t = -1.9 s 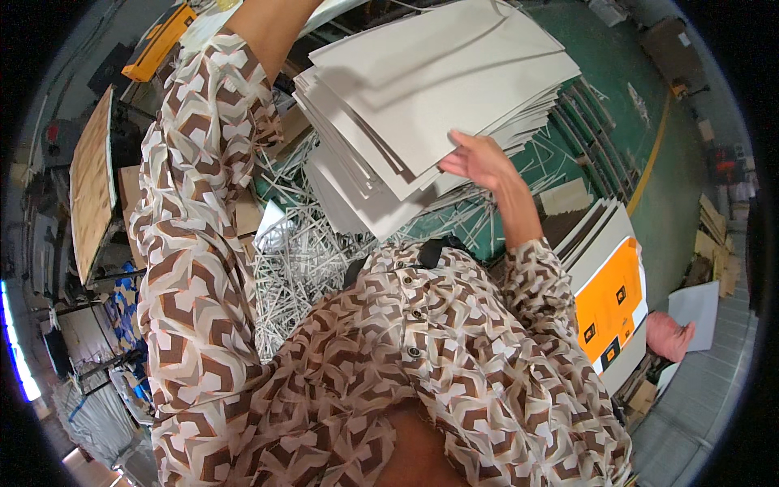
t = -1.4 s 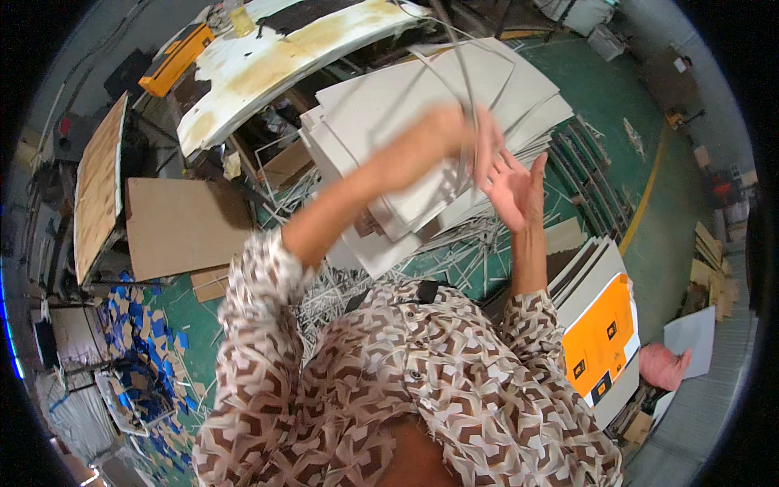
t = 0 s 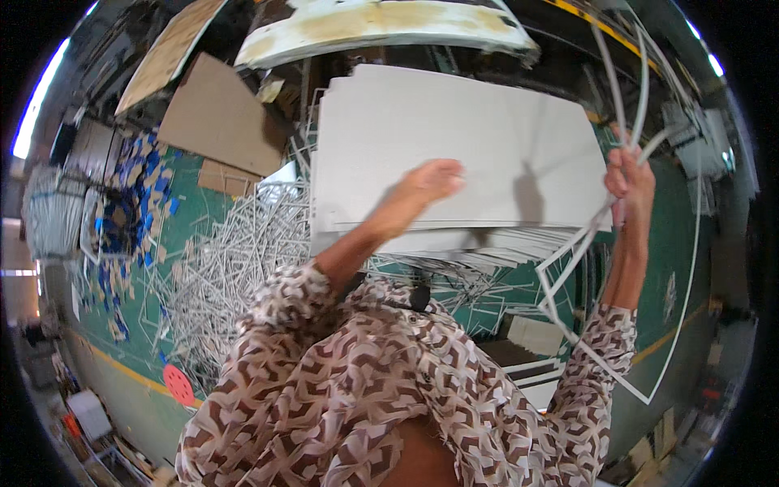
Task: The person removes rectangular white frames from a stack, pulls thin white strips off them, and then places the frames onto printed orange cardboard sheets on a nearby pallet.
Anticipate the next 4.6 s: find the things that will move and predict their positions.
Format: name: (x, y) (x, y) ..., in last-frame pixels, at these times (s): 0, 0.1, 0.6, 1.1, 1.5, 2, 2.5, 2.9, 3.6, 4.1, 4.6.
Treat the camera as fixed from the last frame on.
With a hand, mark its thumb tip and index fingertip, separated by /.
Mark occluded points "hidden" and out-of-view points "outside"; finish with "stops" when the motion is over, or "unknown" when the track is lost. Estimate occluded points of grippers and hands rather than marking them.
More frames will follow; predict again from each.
bunch of thin white strips: (623, 183) (561, 144) (187, 274) (215, 342) hidden hidden hidden hidden hidden hidden hidden
batch of grey-white cardboard sheets: (463, 144) (463, 144) (463, 144) (453, 141) (476, 137) (479, 135) (471, 124) (463, 125) (438, 135) stops
left hand: (457, 186)/(456, 167) (480, 199)/(481, 173) (160, 241)/(168, 218) (196, 326)/(204, 323) (232, 287)/(234, 286) (344, 239)/(358, 246) (350, 246)/(358, 253) (337, 233)/(333, 224) (313, 168)/(343, 171) (339, 214)/(350, 183) (343, 234)/(355, 189)
right hand: (626, 150)/(618, 135) (546, 116)/(535, 96) (264, 169)/(279, 142) (355, 224)/(324, 199) (381, 216)/(347, 194) (371, 217)/(340, 185) (343, 214)/(321, 182) (337, 231)/(315, 204) (322, 249)/(299, 224) (341, 245)/(321, 219) (320, 261)/(319, 207)

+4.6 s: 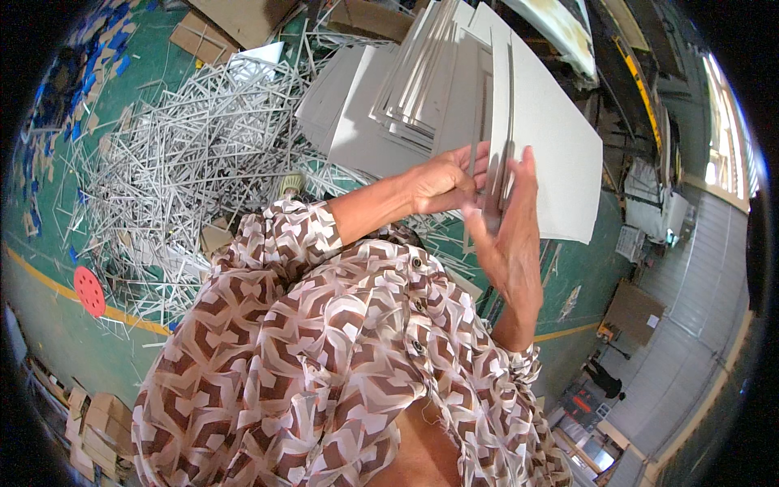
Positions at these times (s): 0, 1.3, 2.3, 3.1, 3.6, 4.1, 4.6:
batch of grey-white cardboard sheets: (550, 134) (559, 147) (546, 142) (542, 143) (555, 144) (565, 159) (528, 190)
thin white frame-shaped strips: (477, 128) (454, 133) (449, 124) (457, 121) (468, 111) (473, 58) (477, 26)
left hand: (480, 192)/(501, 151) (445, 188)/(438, 182) (429, 186)/(424, 174) (438, 190)/(453, 169) (459, 169)/(460, 171) (474, 99)/(477, 106) (470, 66)/(468, 71)
right hand: (469, 218)/(500, 164) (515, 188)/(515, 132) (489, 191)/(489, 143) (460, 194)/(467, 148) (479, 185)/(487, 147) (503, 267)/(511, 213) (435, 247)/(443, 217)

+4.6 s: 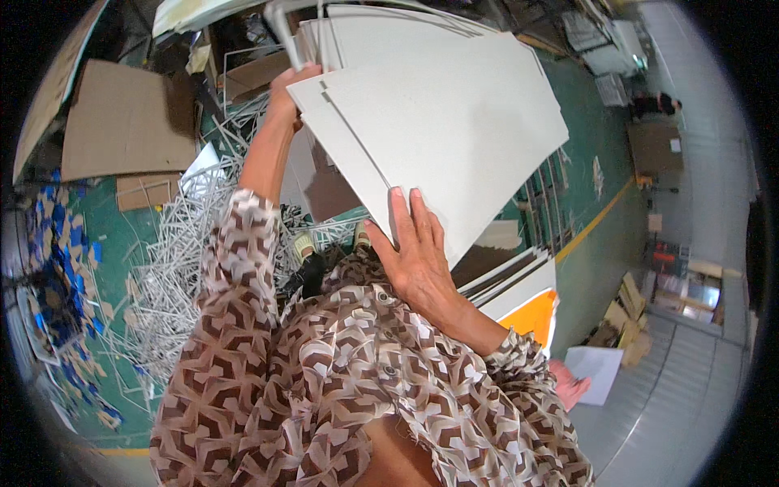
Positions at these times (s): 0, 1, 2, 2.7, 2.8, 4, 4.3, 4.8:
batch of grey-white cardboard sheets: (438, 134) (466, 114) (404, 163) (390, 146) (386, 152) (409, 217) (414, 209) (424, 229)
thin white frame-shaped strips: (310, 24) outside stops
left hand: (317, 69)/(322, 73) (386, 165)/(385, 155) (215, 238)/(236, 223) (215, 302)/(190, 249) (213, 302)/(187, 250) (254, 333)/(237, 299) (246, 322)/(233, 287) (305, 342)/(294, 298)
right hand: (394, 252)/(378, 223) (519, 175)/(530, 175) (496, 178)/(481, 172) (487, 190)/(469, 174) (489, 188)/(471, 171) (491, 200)/(469, 185) (499, 203)/(475, 187) (487, 197)/(466, 183)

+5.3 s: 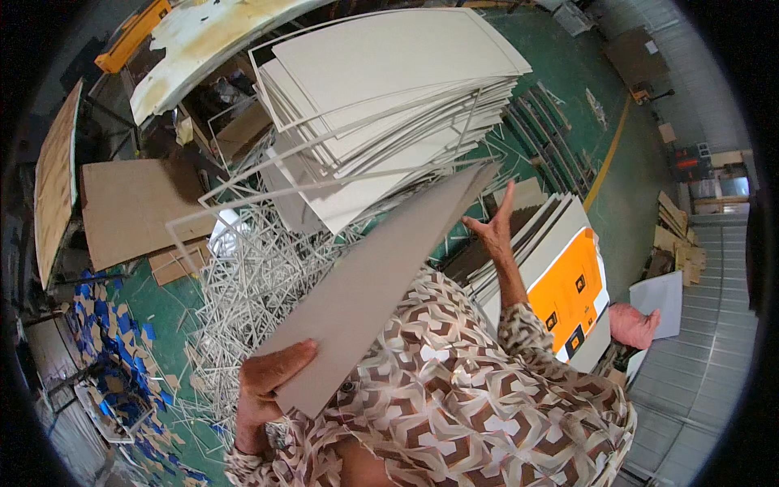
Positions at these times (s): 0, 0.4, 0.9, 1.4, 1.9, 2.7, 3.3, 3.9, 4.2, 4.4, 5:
batch of grey-white cardboard sheets: (371, 286) (321, 309) (314, 313) (313, 284) (477, 231) (566, 305) (561, 307) (574, 313) (572, 316) (577, 314) (546, 283)
left hand: (310, 389)/(308, 351) (293, 379)/(301, 341) (287, 364)/(289, 328) (262, 325)/(270, 288) (305, 262)/(312, 249) (439, 302)/(445, 282) (421, 300)/(406, 286) (460, 259)/(454, 246) (460, 267)/(454, 248) (472, 262)/(468, 252) (495, 245)/(485, 231)
right hand: (465, 215)/(504, 183) (387, 253)/(361, 241) (377, 264)/(352, 266) (399, 257)/(382, 245) (562, 236)/(563, 211) (602, 311)/(612, 295) (622, 319)/(627, 312) (626, 341)/(634, 330) (638, 337)/(627, 322) (638, 333)/(626, 317) (583, 337)/(581, 335)

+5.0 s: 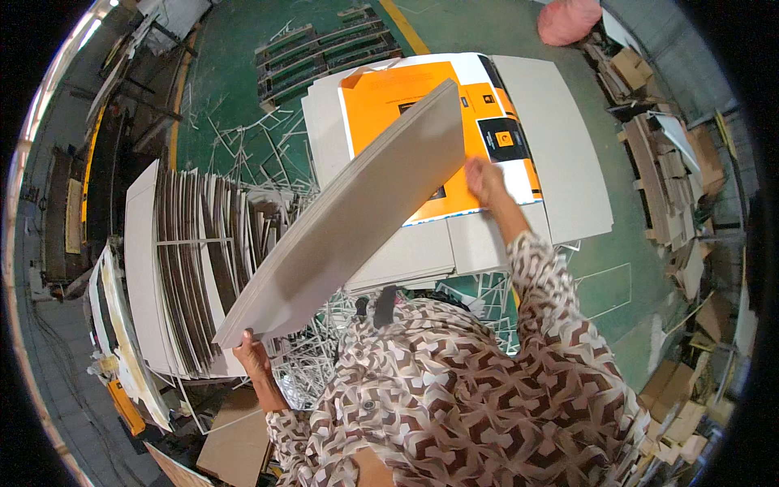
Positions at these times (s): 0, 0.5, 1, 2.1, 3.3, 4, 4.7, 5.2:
batch of grey-white cardboard sheets: (353, 213) (340, 245) (345, 199) (317, 104) (349, 249) (433, 177) (609, 135) (589, 129)
left hand: (246, 331)/(241, 325) (251, 335)/(255, 329) (242, 336)/(254, 316) (310, 175)/(336, 160) (327, 243)/(346, 235) (387, 183)/(391, 182) (561, 120)/(533, 122) (543, 120)/(525, 116)
right hand: (472, 159)/(466, 161) (398, 270)/(385, 265) (395, 271)/(388, 259) (446, 173)/(444, 140) (424, 193)/(445, 158) (525, 189)/(533, 180) (613, 174)/(612, 178) (598, 162)/(595, 165)

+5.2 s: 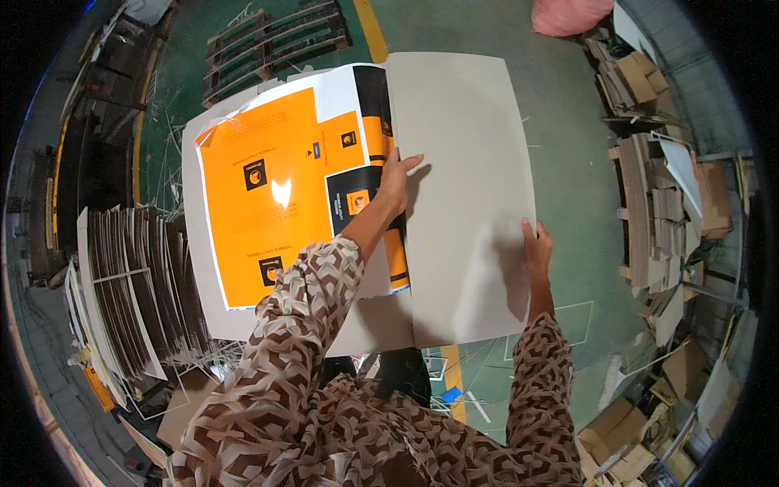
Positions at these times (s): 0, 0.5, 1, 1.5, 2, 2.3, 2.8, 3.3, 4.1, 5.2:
batch of grey-white cardboard sheets: (463, 195) (453, 205) (442, 200) (452, 205) (483, 224) (465, 230) (424, 238) (424, 238) (424, 238) hidden
orange printed sheet: (296, 183) (296, 183) (293, 200) (303, 195) (310, 184) (294, 212) stops
left hand: (419, 157)/(404, 144) (412, 167)/(403, 161) (391, 228)/(379, 198) (363, 241)/(354, 214) (381, 241)/(368, 210) (432, 293)/(408, 256) (403, 343)/(388, 301) (399, 342)/(399, 321) (252, 395)/(251, 390) (141, 413)/(125, 406)
right hand: (525, 219)/(524, 218) (521, 223)/(528, 219) (509, 210)/(527, 209) (521, 196)/(519, 200) (532, 195)/(534, 193) (521, 214)/(525, 216) (535, 304)/(524, 300) (521, 315)/(504, 310) (273, 331)/(271, 313) (127, 346)/(123, 337)

